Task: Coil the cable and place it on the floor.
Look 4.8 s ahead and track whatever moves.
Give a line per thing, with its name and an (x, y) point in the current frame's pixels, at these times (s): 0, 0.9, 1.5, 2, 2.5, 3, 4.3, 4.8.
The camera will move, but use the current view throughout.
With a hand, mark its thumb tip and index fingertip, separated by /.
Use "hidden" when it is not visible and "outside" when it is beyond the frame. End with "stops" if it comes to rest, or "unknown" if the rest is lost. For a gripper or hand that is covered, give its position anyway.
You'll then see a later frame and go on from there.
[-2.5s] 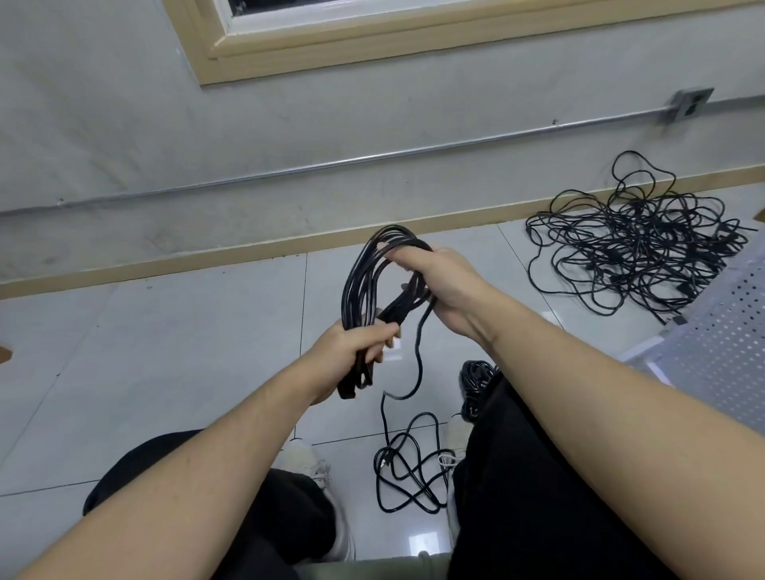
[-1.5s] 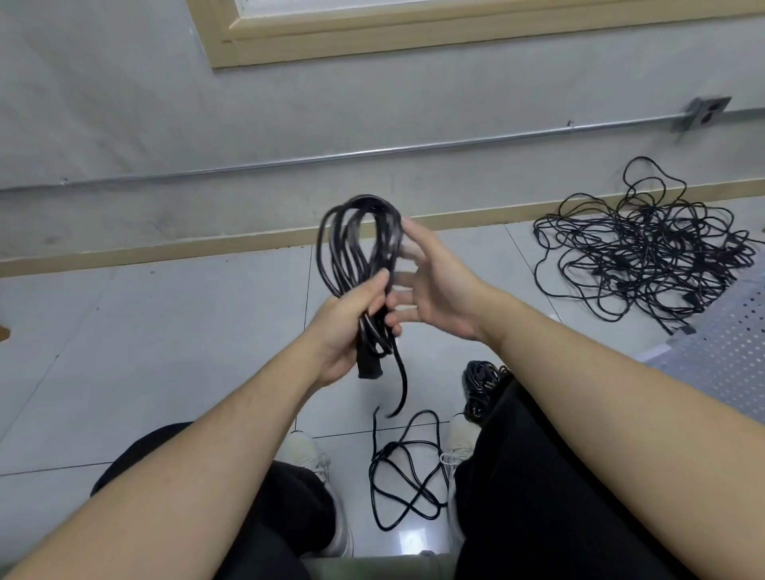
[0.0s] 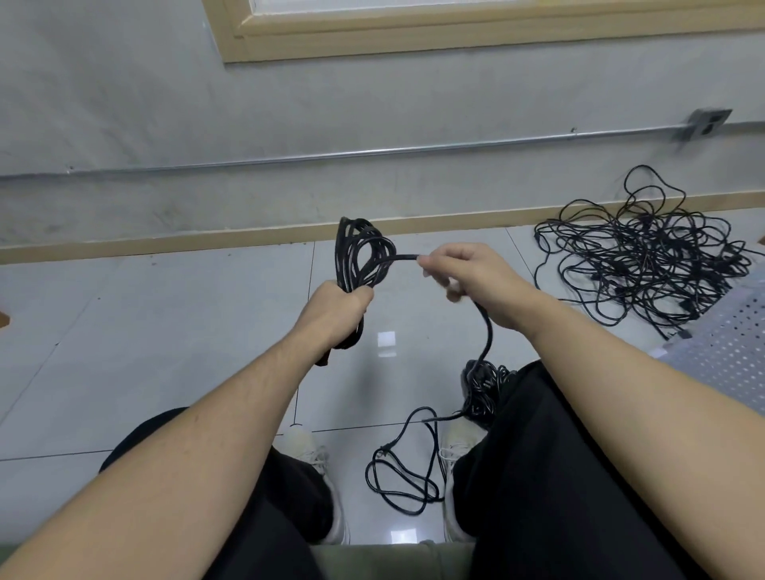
black power cable: (356, 277) (405, 305) (312, 247) (269, 251) (360, 283) (349, 272) (386, 288) (388, 290)
left hand: (367, 292)/(365, 308) (428, 319)/(414, 343) (334, 229)/(345, 251) (314, 243)/(319, 246) (389, 256)/(402, 305) (372, 286)/(361, 310) (411, 306)/(392, 339) (418, 305)/(398, 334)
right hand: (418, 261)/(428, 277) (418, 231)/(428, 212) (376, 295)/(384, 350) (388, 327)/(414, 329) (399, 266)/(414, 278) (404, 283)/(421, 301) (422, 210)/(422, 226) (415, 206)/(424, 213)

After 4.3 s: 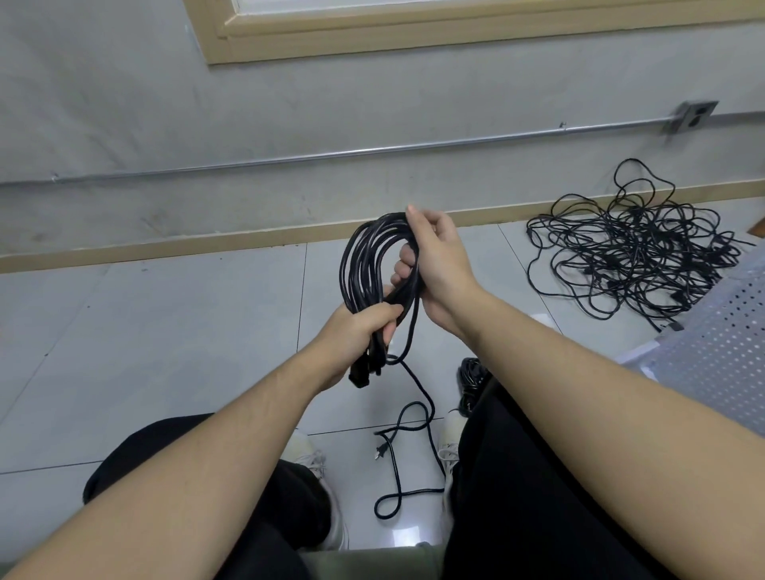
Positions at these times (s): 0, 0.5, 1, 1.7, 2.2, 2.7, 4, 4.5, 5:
black power cable: (374, 291) (376, 292) (282, 246) (240, 245) (359, 283) (362, 287) (386, 294) (328, 247) (300, 248)
left hand: (400, 308)/(381, 342) (406, 307)/(386, 337) (309, 233)/(299, 259) (286, 241)/(291, 268) (392, 267)/(393, 318) (381, 310)/(368, 331) (407, 319)/(414, 314) (354, 260)/(352, 260) (329, 265)/(327, 262)
right hand: (408, 210)/(410, 226) (401, 207)/(411, 214) (367, 329)/(360, 338) (382, 308)/(401, 319) (394, 250)/(401, 262) (403, 227)/(398, 245) (418, 201)/(424, 239) (383, 287)/(381, 347) (399, 264)/(398, 284)

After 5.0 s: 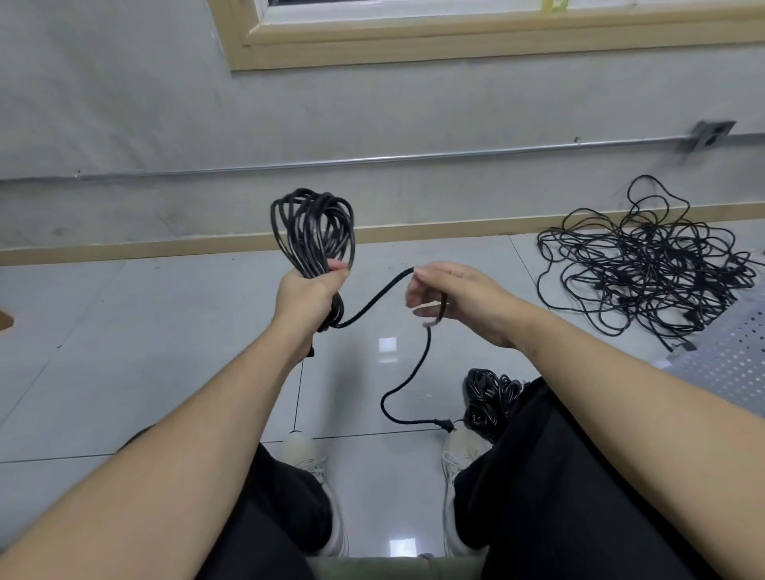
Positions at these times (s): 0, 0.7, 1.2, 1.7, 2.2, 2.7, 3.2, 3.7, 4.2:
black power cable: (317, 254) (396, 312) (414, 341) (427, 363) (435, 316) (374, 272) (353, 271) (385, 262) (384, 272)
left hand: (343, 271)/(342, 268) (412, 336)/(393, 339) (396, 365)/(390, 356) (410, 377)/(422, 351) (412, 330)/(404, 308) (369, 277)/(352, 237) (346, 261)/(318, 270) (372, 264)/(355, 265) (381, 286)/(378, 273)
right hand: (414, 272)/(412, 292) (400, 265)/(404, 282) (411, 279)/(425, 294) (401, 284)/(417, 289) (419, 282)/(419, 288) (391, 313)/(394, 328) (368, 324)/(382, 329) (400, 260)/(404, 250) (408, 263)/(394, 243)

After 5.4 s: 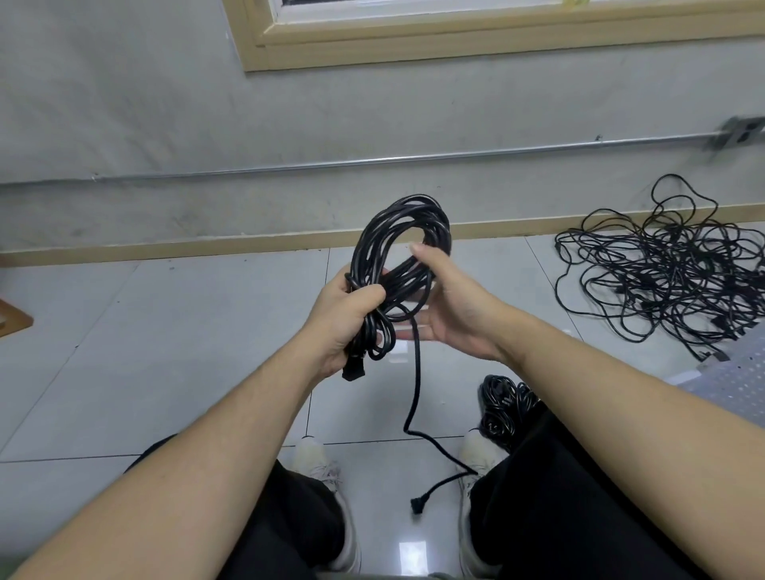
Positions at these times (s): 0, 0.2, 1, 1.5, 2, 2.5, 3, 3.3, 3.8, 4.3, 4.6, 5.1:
black power cable: (390, 277) (373, 262) (365, 269) (425, 340) (448, 342) (390, 269) (391, 325) (443, 370) (408, 295) (371, 309) (420, 364) (407, 294)
left hand: (381, 295)/(385, 278) (366, 284)/(367, 269) (365, 279)/(348, 279) (416, 295)/(398, 341) (438, 324)/(420, 313) (365, 258)/(371, 256) (367, 294)/(360, 312) (440, 333)/(424, 349) (374, 273)/(381, 248) (339, 286)/(349, 295) (401, 294)/(409, 353) (380, 268)/(395, 308)
right hand: (401, 256)/(383, 277) (382, 297)/(394, 319) (402, 322)/(411, 331) (414, 298)/(424, 291) (432, 294)/(435, 303) (421, 288)/(425, 326) (396, 313)/(392, 314) (424, 300)/(440, 297) (446, 306)/(455, 328) (398, 327)/(397, 324) (418, 289)/(425, 293) (430, 319)/(435, 337)

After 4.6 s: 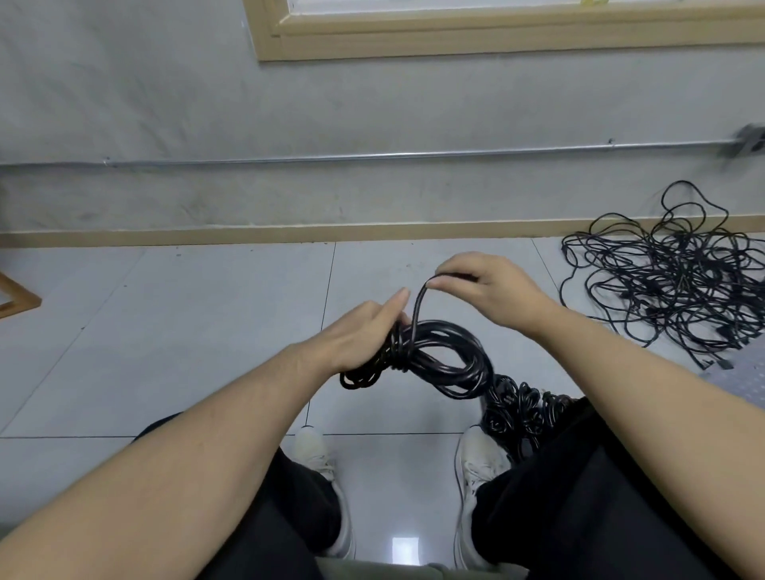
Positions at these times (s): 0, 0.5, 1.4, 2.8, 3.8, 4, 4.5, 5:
black power cable: (424, 355) (414, 285) (390, 278) (400, 291) (400, 286) (394, 283) (392, 283) (416, 283)
left hand: (408, 286)/(413, 344) (388, 258)/(402, 299) (370, 276)/(395, 278) (397, 271)/(410, 293) (393, 264)/(394, 280) (388, 260)/(386, 275) (386, 262)/(389, 270) (413, 264)/(413, 268)
right hand: (426, 281)/(432, 285) (435, 313)/(440, 330) (465, 238)/(462, 246) (428, 288)/(417, 289) (434, 290)/(412, 274) (421, 262)/(406, 265) (414, 256)/(416, 249) (431, 269)/(426, 233)

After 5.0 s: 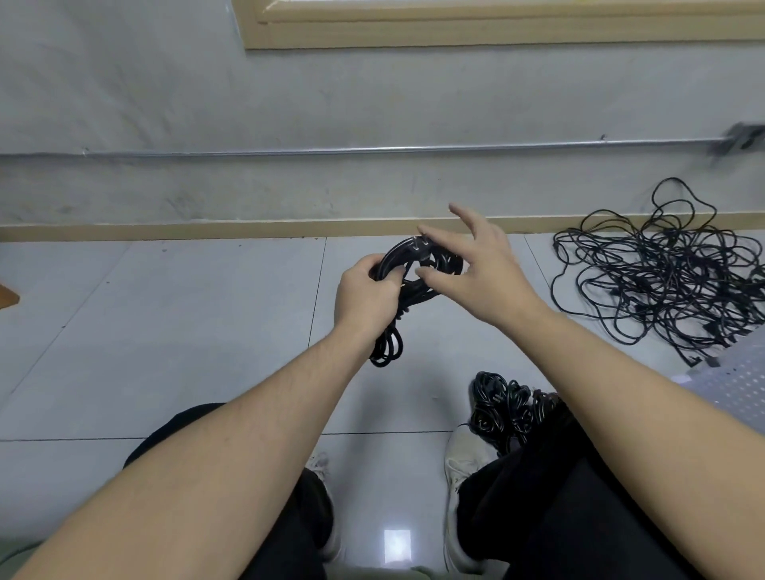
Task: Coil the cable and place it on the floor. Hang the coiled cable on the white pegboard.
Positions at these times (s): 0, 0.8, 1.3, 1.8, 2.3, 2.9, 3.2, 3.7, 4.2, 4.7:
black power cable: (406, 285) (493, 316) (503, 329) (514, 371) (484, 413) (472, 403) (472, 403) (472, 403) (472, 403) hidden
black power cable: hidden hidden (608, 454) (608, 454) (608, 454) (625, 448) (623, 455) (675, 404) outside hidden
left hand: (403, 265)/(404, 269) (574, 322)/(527, 309) (570, 300)/(551, 306) (533, 330)/(530, 323) (502, 359)/(494, 360) (602, 430)/(601, 428) (612, 439)/(601, 428) (673, 393)/(642, 372) outside unknown
right hand: (422, 270)/(417, 233) (589, 229)/(590, 236) (572, 274)/(554, 289) (546, 305)/(542, 339) (563, 379)/(558, 381) (618, 440)/(629, 438) (610, 440)/(630, 441) (686, 405)/(708, 396) outside unknown

